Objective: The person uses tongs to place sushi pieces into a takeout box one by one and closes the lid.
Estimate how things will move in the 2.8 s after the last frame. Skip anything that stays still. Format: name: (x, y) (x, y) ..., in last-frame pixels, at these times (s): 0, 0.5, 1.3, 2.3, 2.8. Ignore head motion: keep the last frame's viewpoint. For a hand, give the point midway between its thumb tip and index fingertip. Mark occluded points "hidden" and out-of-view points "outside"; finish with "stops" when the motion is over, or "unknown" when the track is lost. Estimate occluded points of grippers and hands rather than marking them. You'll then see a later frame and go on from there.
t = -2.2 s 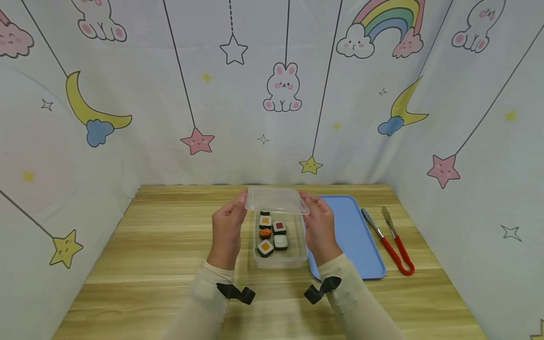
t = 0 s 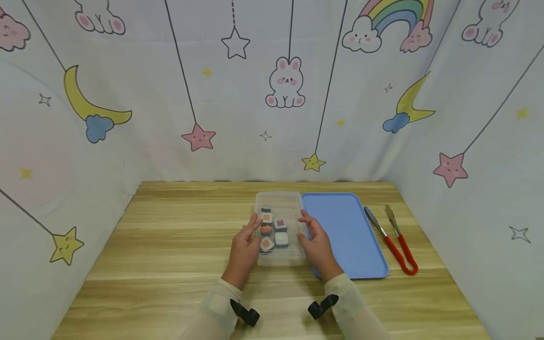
left hand: (256, 226) (259, 228) (260, 228) (273, 212) (274, 212)
right hand: (293, 225) (295, 227) (297, 229) (285, 213) (285, 210)

